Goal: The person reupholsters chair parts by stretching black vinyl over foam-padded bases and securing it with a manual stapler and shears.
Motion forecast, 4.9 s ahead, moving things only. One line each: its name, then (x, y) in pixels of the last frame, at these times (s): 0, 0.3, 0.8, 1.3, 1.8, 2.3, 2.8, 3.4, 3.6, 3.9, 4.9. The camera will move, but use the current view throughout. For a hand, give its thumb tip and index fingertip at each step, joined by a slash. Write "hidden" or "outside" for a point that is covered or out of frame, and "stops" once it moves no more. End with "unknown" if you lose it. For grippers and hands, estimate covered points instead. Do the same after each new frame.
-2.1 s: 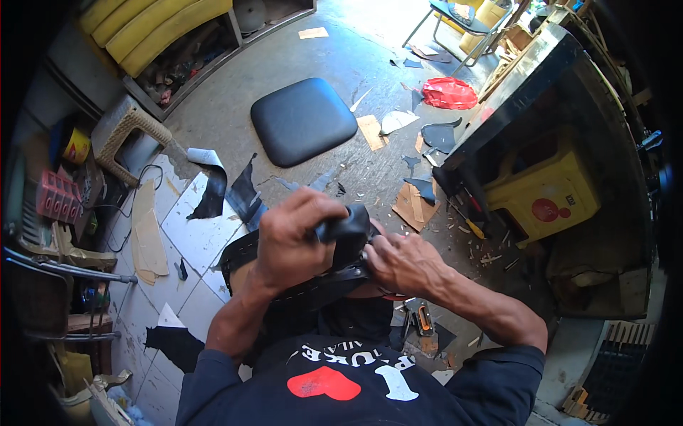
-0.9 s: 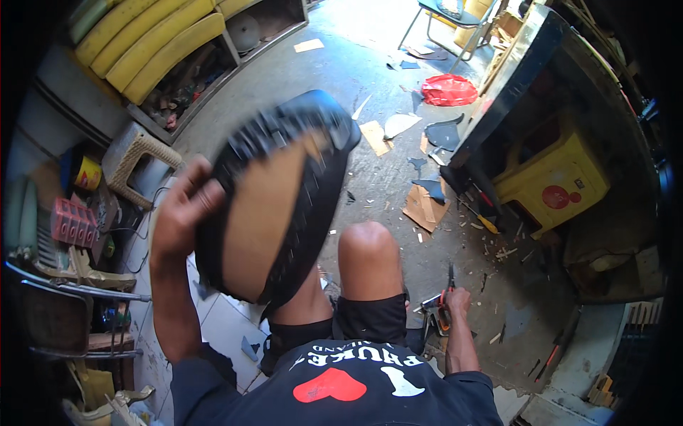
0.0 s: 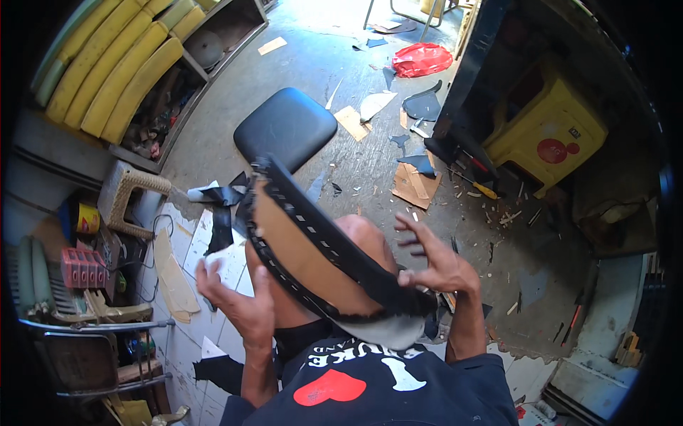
black vinyl chair backrest with brown board: (320, 259) (320, 239) (347, 265) (347, 261) (339, 270) (329, 291) (324, 298) stops
metal staple gun: (448, 297) (448, 297) (448, 297) (448, 297) (448, 297) (445, 297) (379, 248) (381, 256) (369, 254) (378, 276) (418, 254)
left hand: (264, 276)/(224, 261) (363, 304)/(387, 273) (350, 253)/(332, 227) (361, 280)/(362, 261) (351, 278)/(344, 255) (320, 289)/(320, 300) (307, 285)/(317, 288) (293, 274)/(308, 280) (294, 267)/(307, 273) (300, 266)/(309, 271) (365, 282)/(366, 264)
right hand: (398, 272)/(400, 222) (400, 282)/(398, 257) (434, 239)/(414, 228) (417, 227)/(415, 217) (341, 318)/(331, 291) (436, 308)/(453, 294) (397, 263)/(400, 243) (397, 262)/(403, 242) (394, 263)/(400, 243) (400, 278)/(409, 254) (427, 273)/(443, 261)

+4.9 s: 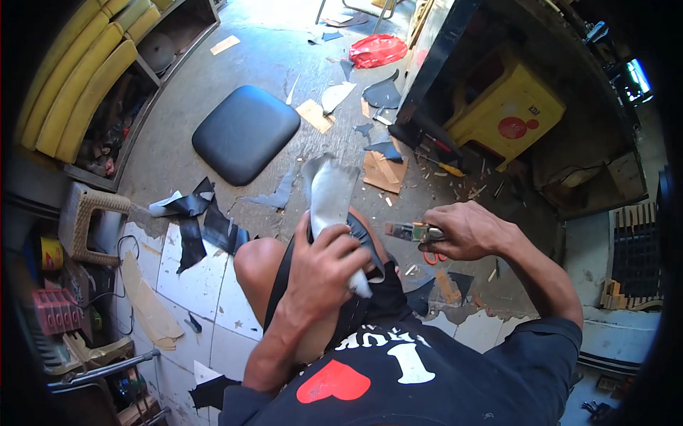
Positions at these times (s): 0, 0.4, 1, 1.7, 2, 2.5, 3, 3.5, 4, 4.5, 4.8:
black vinyl chair backrest with brown board: (322, 298) (323, 299) (321, 297) (315, 298) (316, 297) (315, 298) (312, 283) (310, 279) (312, 275) (316, 272) (317, 267)
orange-handled shears: (431, 256) (431, 256) (431, 256) (431, 256) (431, 256) (431, 256) (431, 256) (431, 256) (413, 239) (348, 266) (348, 264)
metal staple gun: (414, 232) (397, 252) (396, 245) (381, 258) (369, 256) (365, 276) (433, 279) (431, 299) stops
left hand: (368, 269)/(367, 250) (334, 246)/(331, 242) (338, 260)/(347, 244) (332, 259)/(341, 250) (333, 258)/(342, 248) (330, 256)/(341, 245) (301, 240)/(320, 220) (311, 236)/(327, 228) (310, 225)/(326, 216) (311, 217)/(330, 209) (313, 216)/(331, 206)
right hand: (426, 249)/(437, 236) (406, 268)/(414, 250) (402, 263)/(408, 248) (398, 278)/(404, 262) (391, 283)/(398, 267) (384, 300)/(394, 284) (427, 283)/(438, 276) (434, 260)/(444, 255) (407, 245)/(413, 242) (355, 275)/(376, 259) (356, 270)/(377, 254)

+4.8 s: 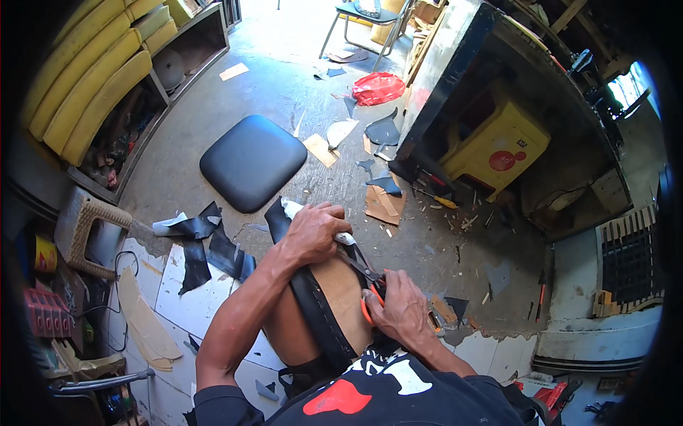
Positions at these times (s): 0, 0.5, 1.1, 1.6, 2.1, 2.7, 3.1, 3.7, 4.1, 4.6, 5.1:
black vinyl chair backrest with brown board: (331, 290) (335, 287) (343, 285) (349, 288) (358, 293) (363, 297) (361, 293) (358, 279) (387, 277) (348, 244) (316, 279)
orange-handled shears: (370, 282) (356, 279) (424, 237) (427, 244) (397, 243) (392, 246) (384, 243) (435, 269) (439, 281) stops
left hand: (329, 243)/(346, 234) (333, 241)/(348, 231) (344, 228)/(355, 220) (354, 216)/(361, 207) (341, 243)/(342, 228) (347, 258)/(354, 242) (338, 255)/(337, 241) (357, 236)/(314, 201) (414, 223)/(429, 189) (422, 262)/(426, 249) (388, 302)/(398, 281)
right hand: (369, 292)/(388, 278) (363, 272)/(380, 264) (384, 267)/(394, 252) (383, 262)/(396, 236) (369, 249)/(385, 233) (372, 239)/(378, 222) (370, 228)/(372, 218) (422, 275)/(430, 279) (443, 242)/(421, 226) (378, 313)/(378, 288) (409, 327)/(423, 314)

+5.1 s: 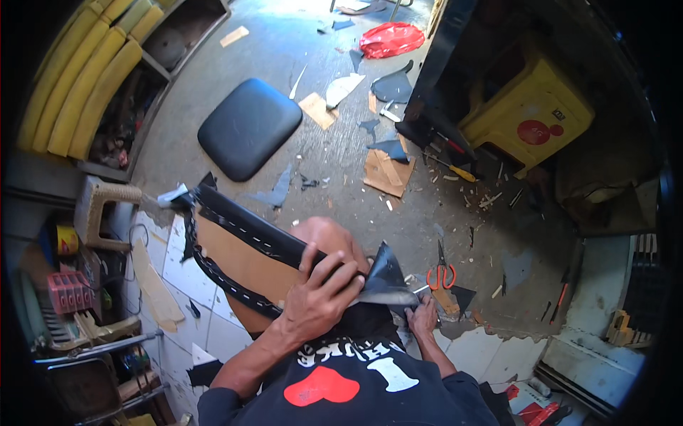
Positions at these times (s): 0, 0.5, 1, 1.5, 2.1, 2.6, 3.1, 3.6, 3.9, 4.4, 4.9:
black vinyl chair backrest with brown board: (267, 266) (264, 260) (262, 245) (262, 243) (260, 242) (260, 242) (266, 244) (271, 241) (278, 237) (272, 244) (278, 241)
metal staple gun: (424, 304) (424, 263) (381, 272) (364, 264) (341, 241) (324, 223) (390, 251) (418, 256) (386, 271) (380, 262) (388, 278)
left hand: (349, 298)/(362, 277) (335, 303)/(344, 289) (337, 291)/(336, 284) (342, 287)/(341, 282) (345, 285)/(344, 280) (360, 291)/(353, 273) (353, 267)/(362, 247) (342, 278)/(352, 266) (351, 289)/(341, 278) (347, 289)/(341, 275) (318, 283)/(327, 274)
right hand: (407, 308)/(424, 297) (432, 284)/(435, 261) (392, 277)/(387, 261) (386, 265)/(383, 245) (367, 246)/(361, 221) (350, 230)/(355, 207) (377, 278)/(385, 263) (397, 285)/(399, 262) (405, 286)/(406, 265) (397, 271)/(398, 252) (403, 289)/(407, 273)

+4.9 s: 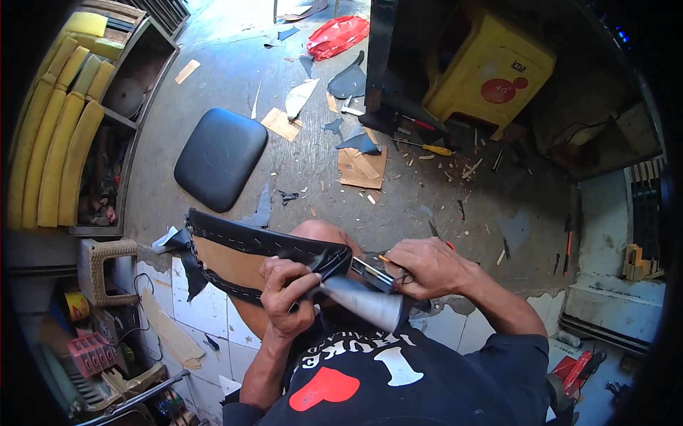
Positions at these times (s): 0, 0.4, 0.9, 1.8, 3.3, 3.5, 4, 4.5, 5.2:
black vinyl chair backrest with brown board: (265, 264) (262, 264) (262, 263) (269, 255) (261, 262) (272, 267) (293, 289) (290, 306) (290, 304)
orange-handled shears: (438, 234) (438, 234) (438, 234) (438, 234) (438, 234) (438, 234) (438, 234) (426, 249) (372, 275)
metal staple gun: (379, 275) (366, 273) (373, 262) (363, 284) (385, 276) (425, 273) (429, 298) stops
left hand: (313, 294)/(317, 284) (301, 301)/(304, 297) (338, 310)/(296, 298) (304, 277)/(296, 275) (303, 289)/(314, 275) (322, 282)/(330, 271) (400, 231)/(405, 187) (310, 253)/(310, 203) (320, 245)/(308, 222)
right hand: (398, 281)/(398, 265) (389, 279)/(388, 263) (385, 279)/(388, 262) (369, 293)/(381, 280) (393, 290)/(396, 275) (420, 282)/(428, 274) (440, 264)/(449, 255) (422, 254)/(427, 250) (372, 280)/(391, 254)

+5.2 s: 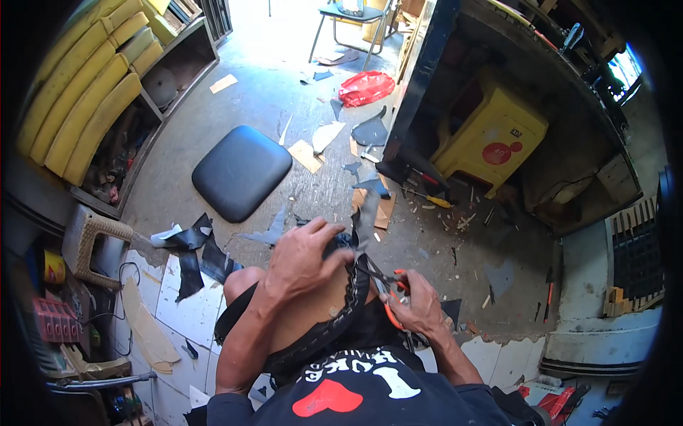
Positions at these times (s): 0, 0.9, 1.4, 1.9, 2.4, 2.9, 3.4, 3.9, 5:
black vinyl chair backrest with brown board: (304, 309) (313, 301) (316, 303) (318, 307) (321, 309) (321, 309) (321, 309) (321, 309) (260, 212)
orange-handled shears: (386, 288) (393, 257) (400, 246) (402, 246) (352, 258) (331, 267) (334, 250) (370, 224) hidden
long black vinyl offcut with grey backing: (365, 218) (362, 223) (371, 217) (378, 204) (367, 179) (330, 169) (267, 157) (242, 189) (249, 288)
left hand: (350, 251)/(340, 232) (367, 241)/(363, 227) (379, 245)/(374, 232) (382, 238)/(375, 227) (366, 205)/(367, 192) (321, 179)/(328, 171) (245, 155)/(255, 154) (269, 182)/(264, 170) (212, 207)/(224, 198)
right hand: (382, 297)/(400, 276) (387, 263)/(398, 246) (388, 241)/(390, 225) (384, 235)/(392, 226) (373, 237)/(373, 228) (357, 236)/(354, 226) (361, 234)/(359, 221) (377, 220)/(383, 210) (298, 220)/(305, 208)

